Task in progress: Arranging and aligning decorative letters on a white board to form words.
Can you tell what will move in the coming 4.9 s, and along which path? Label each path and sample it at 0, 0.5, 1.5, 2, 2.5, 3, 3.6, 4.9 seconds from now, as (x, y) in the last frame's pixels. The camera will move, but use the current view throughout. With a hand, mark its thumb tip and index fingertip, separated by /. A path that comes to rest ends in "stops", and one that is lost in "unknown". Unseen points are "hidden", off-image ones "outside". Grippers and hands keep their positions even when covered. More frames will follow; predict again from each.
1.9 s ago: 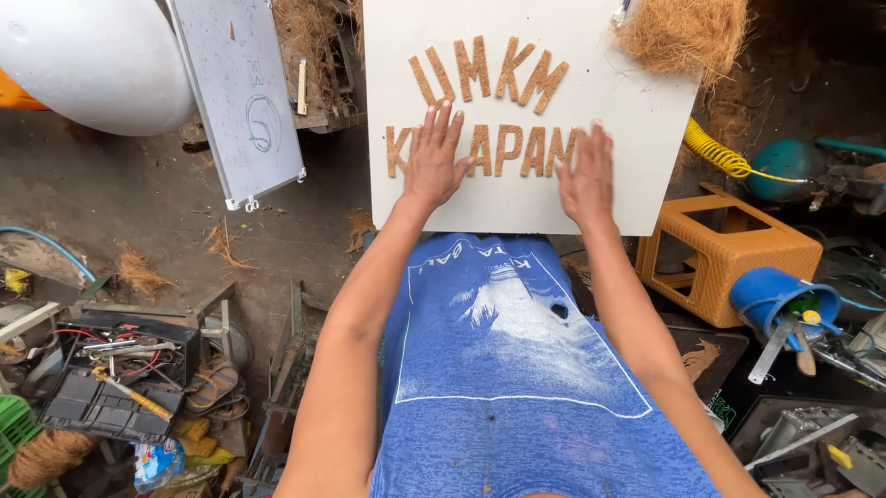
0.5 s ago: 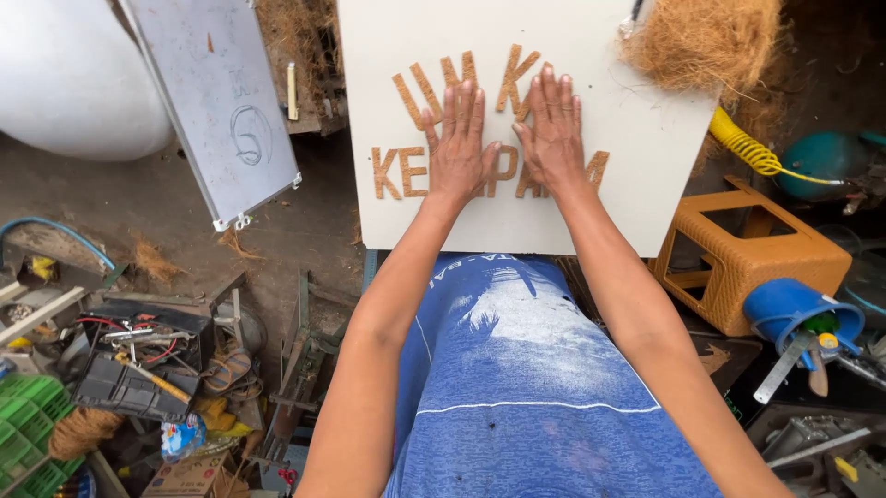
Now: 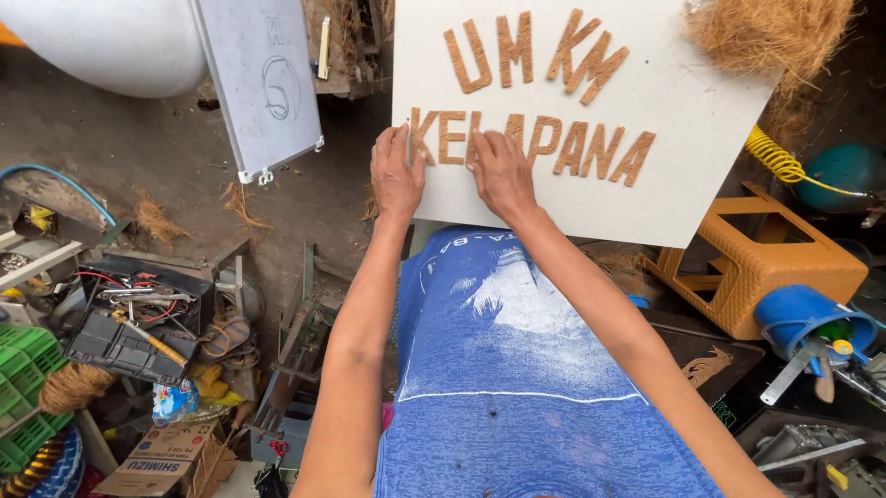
brown fiber letter L: (473, 137) (473, 139) (472, 144) (472, 145) (472, 157) stops
left hand: (421, 155)/(406, 126) (423, 155)/(412, 127) (435, 178)/(433, 160) (439, 176)/(443, 167) (445, 179)/(444, 172) (440, 181)/(434, 167) (414, 153)/(416, 133) (422, 157)/(411, 130)
right hand: (471, 164)/(471, 136) (450, 167)/(450, 124) (472, 162)/(472, 120) (479, 170)/(476, 150) (469, 181)/(480, 176) (476, 175)/(481, 175) (476, 176)/(481, 175) (488, 166)/(496, 131)

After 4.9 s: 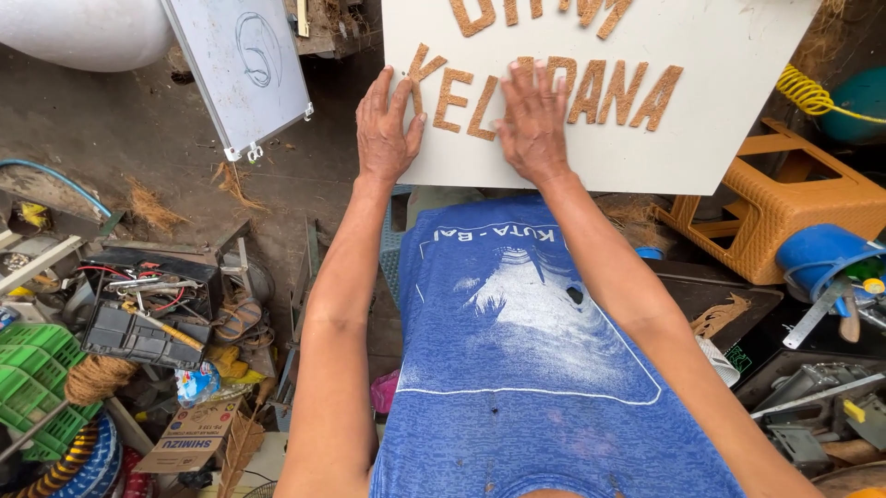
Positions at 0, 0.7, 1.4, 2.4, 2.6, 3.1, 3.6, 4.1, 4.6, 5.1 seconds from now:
brown fiber letter A: (522, 86) (515, 109) stops
brown fiber letter P: (561, 82) (561, 80) (561, 80) (546, 105) (544, 107) (552, 103) stops
brown fiber letter A: (587, 93) (587, 93) (587, 93) (590, 83) (591, 83) (588, 91) (586, 112) stops
left hand: (422, 112)/(408, 81) (484, 179)/(483, 151) (488, 179)/(488, 149) (515, 168)/(515, 122) (514, 164)/(516, 121) (528, 182)/(536, 147) (551, 192)/(554, 165) (557, 192)/(556, 164) (577, 181)/(579, 153) (582, 179)/(582, 147)
right hand: (496, 116)/(504, 73) (515, 128)/(511, 80) (513, 131)/(511, 83) (544, 126)/(544, 84) (537, 122)/(544, 87) (583, 114)/(606, 55) (581, 132)/(584, 84) (581, 135)/(585, 87) (626, 131)/(639, 67) (620, 124)/(620, 87)

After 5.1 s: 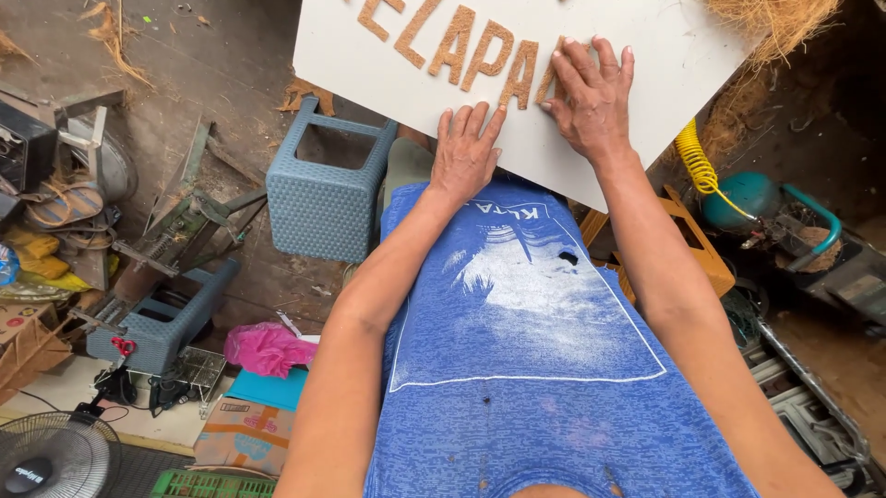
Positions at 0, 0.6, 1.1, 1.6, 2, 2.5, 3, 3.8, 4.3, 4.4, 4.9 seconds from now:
left hand: (494, 148)/(502, 109) (495, 148)/(501, 110) (494, 149)/(500, 112) (502, 152)/(508, 116) (549, 160)/(571, 119) (452, 131)/(442, 96) (448, 142)/(441, 103) (451, 145)/(440, 105) (449, 147)/(438, 106) (449, 147)/(438, 106) (410, 129)/(409, 89)
right hand: (545, 101)/(556, 56) (535, 110)/(554, 44) (539, 108)/(569, 45) (580, 107)/(609, 66) (597, 108)/(597, 69) (590, 116)/(616, 84) (595, 125)/(618, 93) (594, 114)/(618, 83) (592, 110)/(616, 81) (600, 107)/(618, 81) (511, 147)/(530, 107)

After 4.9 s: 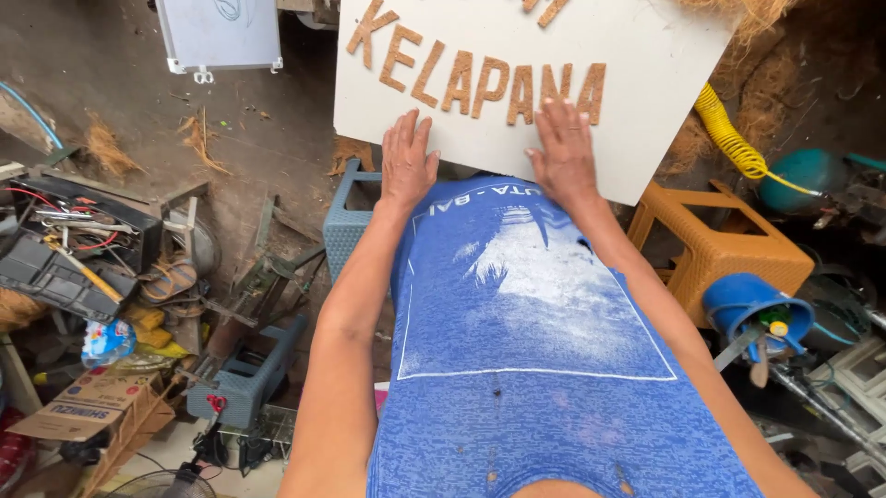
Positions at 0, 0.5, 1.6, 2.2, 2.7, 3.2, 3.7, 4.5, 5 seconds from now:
left hand: (434, 154)/(428, 120) (344, 65)/(337, 33) (377, 118)/(379, 85) (396, 103)/(404, 89) (401, 119)/(406, 94) stops
right hand: (524, 151)/(533, 112) (429, 125)/(425, 100) (417, 126)/(423, 79) (422, 107)/(433, 65) (422, 101)/(424, 55) (424, 99)/(422, 52) (426, 98)/(421, 51) (418, 93)/(423, 52) (418, 92)/(418, 51)

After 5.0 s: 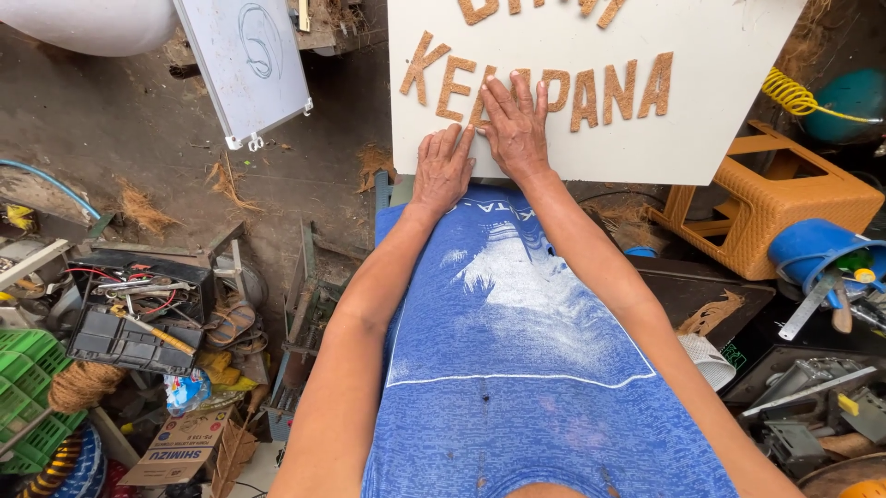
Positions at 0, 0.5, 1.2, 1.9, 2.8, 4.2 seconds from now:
left hand: (471, 157)/(470, 129) (471, 160)/(470, 130) (470, 160)/(467, 126) (470, 159)/(466, 126) (419, 80)/(407, 53) (406, 91)/(404, 68)
right hand: (483, 123)/(483, 85) (485, 124)/(487, 109) (480, 125)/(480, 109) (481, 123)/(483, 122) (493, 133)/(497, 118) (513, 125)/(514, 118)

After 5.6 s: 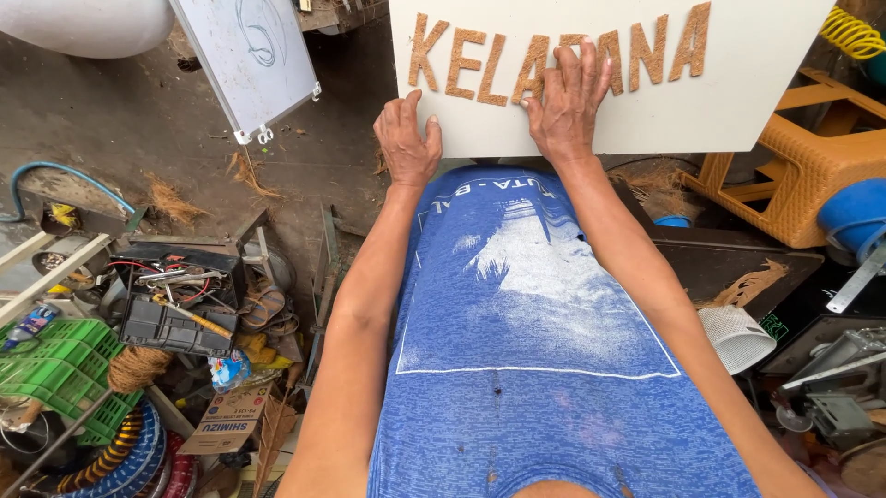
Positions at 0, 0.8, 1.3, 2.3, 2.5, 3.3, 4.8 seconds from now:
left hand: (431, 120)/(418, 93) (492, 129)/(489, 106) (497, 139)/(508, 112) (497, 137)/(508, 108) (496, 137)/(508, 108) (495, 135)/(508, 109) (497, 131)/(498, 106)
right hand: (531, 94)/(545, 80) (527, 100)/(541, 78) (523, 94)/(543, 75) (527, 95)/(545, 76) (527, 97)/(545, 76) (524, 92)/(543, 74) (519, 103)/(523, 78)

